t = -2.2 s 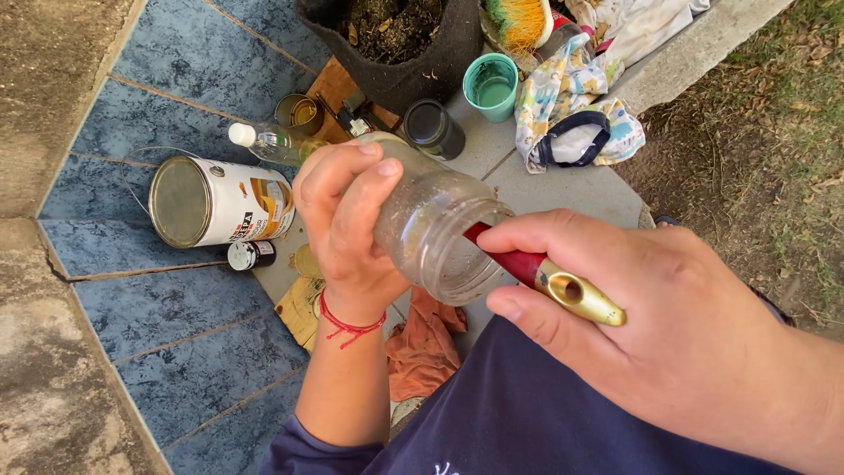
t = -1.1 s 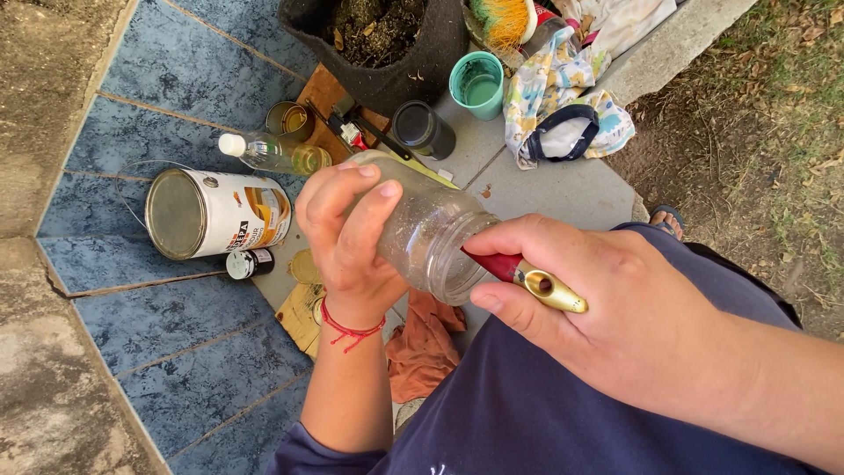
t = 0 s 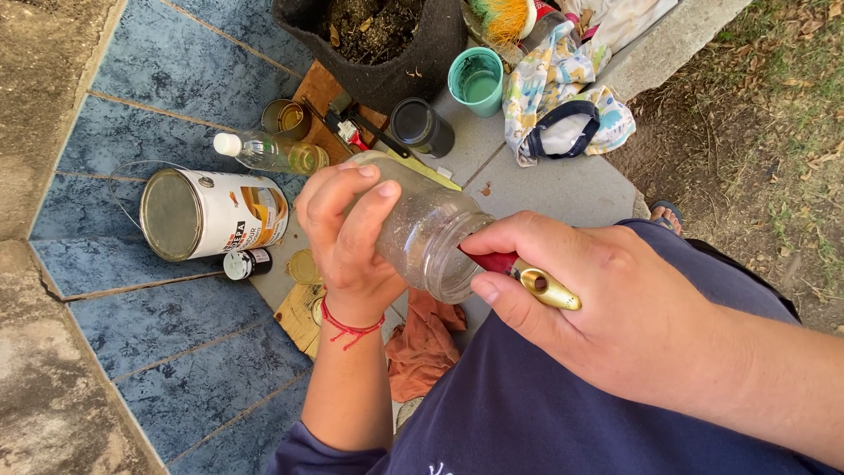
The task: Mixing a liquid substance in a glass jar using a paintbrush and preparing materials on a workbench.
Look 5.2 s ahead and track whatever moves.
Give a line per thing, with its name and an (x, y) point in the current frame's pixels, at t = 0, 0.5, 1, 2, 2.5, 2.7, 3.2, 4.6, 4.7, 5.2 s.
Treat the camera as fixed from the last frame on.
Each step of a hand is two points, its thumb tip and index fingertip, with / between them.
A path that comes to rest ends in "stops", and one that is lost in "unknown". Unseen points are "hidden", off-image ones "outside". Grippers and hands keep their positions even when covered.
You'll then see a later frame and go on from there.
clear glass jar: (422, 230) (432, 222) (428, 216) (437, 225) (455, 224) (460, 221) (458, 231) (449, 220) (454, 217) (469, 206)
red paintbrush with gold tip: (498, 263) (503, 270) (492, 241) (475, 232) (480, 225) (481, 232) (479, 237) (468, 232) (480, 224) (508, 222)
left hand: (410, 204)/(388, 188) (417, 199)/(395, 181) (451, 227)/(400, 173) (460, 218)/(409, 182) (482, 226)/(429, 183) (482, 223)/(435, 182) (475, 225)/(434, 193) (473, 230)/(427, 183) (475, 225)/(431, 180) (490, 213)/(443, 172)
right hand: (486, 289)/(473, 256) (487, 289)/(480, 256) (489, 276)/(467, 236) (483, 281)/(479, 245) (483, 275)/(487, 237) (491, 277)/(496, 251) (487, 280)/(483, 247) (494, 278)/(475, 241) (495, 274)/(486, 237) (513, 240)/(497, 219)

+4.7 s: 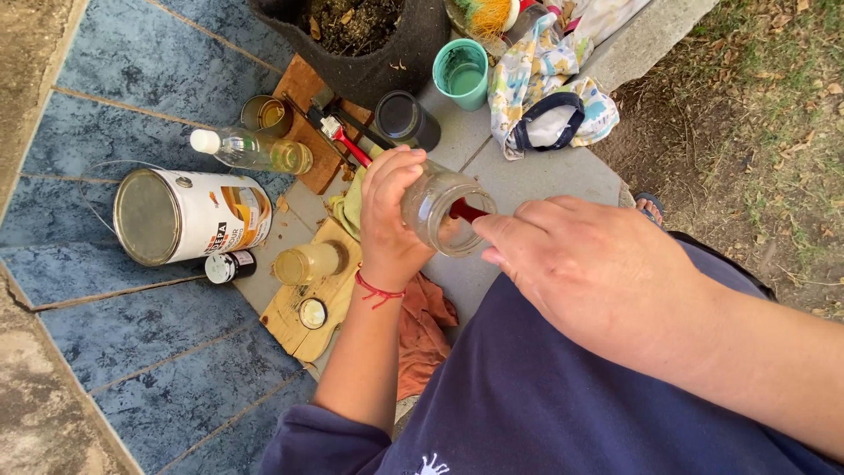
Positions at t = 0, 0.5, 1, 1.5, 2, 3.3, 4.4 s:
clear glass jar: (443, 208) (458, 198) (503, 148) (579, 43) (666, 32) (711, 59) (692, 78)
red paintbrush with gold tip: (471, 214) (500, 211) (590, 127) outside outside outside outside
left hand: (464, 217)/(419, 171) (480, 204)/(432, 163) (505, 165)/(475, 120) (556, 94)/(546, 22) (695, 55)/(637, 23) (764, 67)/(674, 59) (743, 80)/(659, 81)
right hand: (487, 264)/(477, 227) (505, 228)/(488, 209) (630, 107)/(610, 117) outside outside outside outside

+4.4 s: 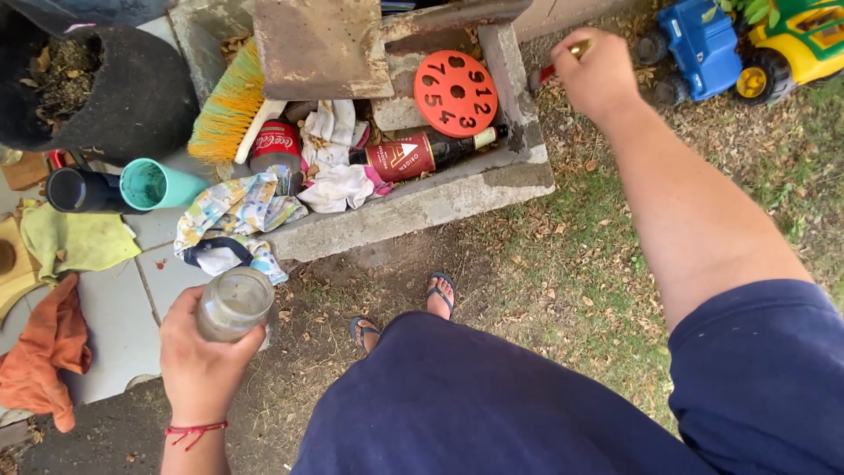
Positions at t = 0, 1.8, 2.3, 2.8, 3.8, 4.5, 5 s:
clear glass jar: (235, 305) (236, 318) (234, 297) (257, 308) (235, 329) stops
red paintbrush with gold tip: (554, 67) hidden hidden (679, 70) (619, 134) (543, 75) (548, 80)
left hand: (263, 325)/(216, 294) (264, 341)/(216, 309) (271, 319)/(214, 285) (282, 332)/(244, 286) (263, 353)/(213, 310) (263, 351)/(213, 310) (259, 354)/(216, 318)
right hand: (559, 58)/(549, 64) (666, 133)/(671, 141) (763, 71)/(765, 95) (733, 50)/(716, 57) (629, 118)/(618, 137) (552, 60)/(548, 62) (559, 72)/(548, 70)

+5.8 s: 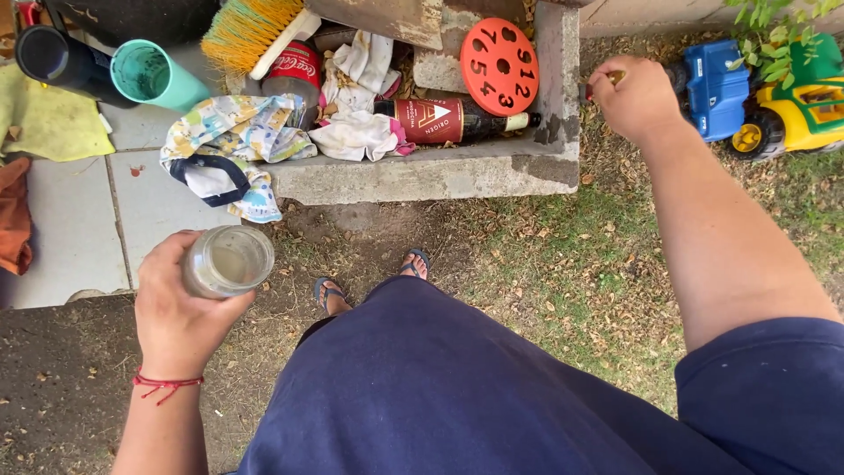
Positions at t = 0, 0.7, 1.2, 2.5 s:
red paintbrush with gold tip: (592, 90) (591, 102) (645, 72) (601, 87)
left hand: (250, 291)/(205, 240) (248, 293)/(200, 240) (243, 298)/(189, 250) (245, 300)/(194, 251)
right hand: (599, 85)/(589, 89) (597, 93)/(585, 93) (662, 68)/(658, 68) (615, 81)/(603, 79)

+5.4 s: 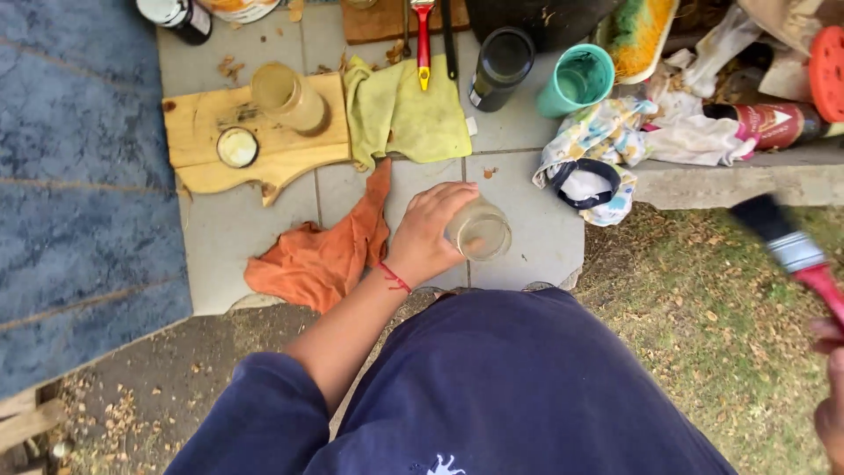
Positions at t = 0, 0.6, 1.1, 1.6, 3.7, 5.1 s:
clear glass jar: (476, 228) (425, 216) (417, 220) (426, 213) (223, 48) (251, 33)
red paintbrush with gold tip: (815, 274) (732, 334) (687, 303) (737, 324) (218, 20) outside
left hand: (483, 244)/(480, 196) (436, 225)/(418, 173) (430, 241)/(408, 177) (436, 225)/(413, 164) (262, 62)/(192, 30) (336, 280)/(329, 230)
right hand: (843, 352)/(839, 318) outside/(809, 341) (781, 285)/(726, 294) (817, 266)/(768, 283) (624, 318)/(630, 292) (620, 276)/(636, 306)

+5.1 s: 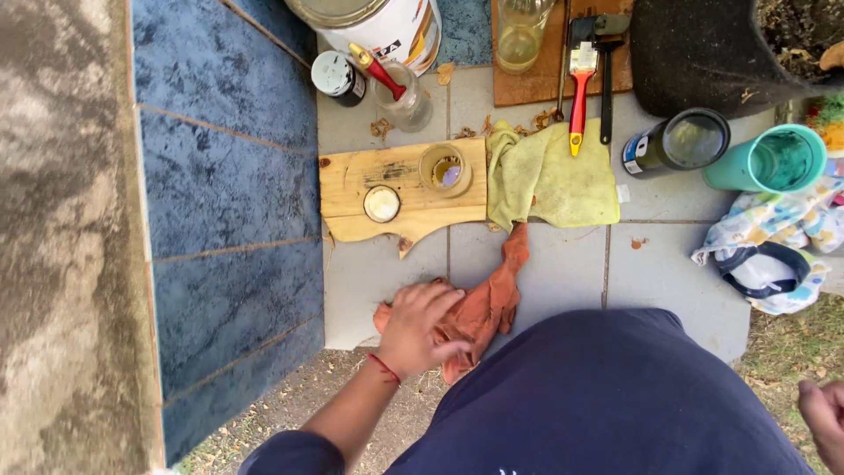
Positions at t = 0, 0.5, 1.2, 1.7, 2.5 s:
orange rag: (472, 314) (449, 311) (446, 289) stops
yellow-stained jar: (444, 170) (444, 170) (444, 170) (448, 175) (445, 205)
thin metal spoon: (563, 63) (563, 63) (563, 63) (562, 51) (573, 41)
left hand: (471, 348)/(462, 293) (442, 294)/(444, 296) (469, 226)/(421, 188) (474, 192)/(444, 152) (472, 216)/(434, 177)
right hand: (802, 383)/(825, 425) (738, 382)/(726, 364) (574, 171)/(573, 154) (557, 102)/(557, 95) (567, 58)/(567, 44)

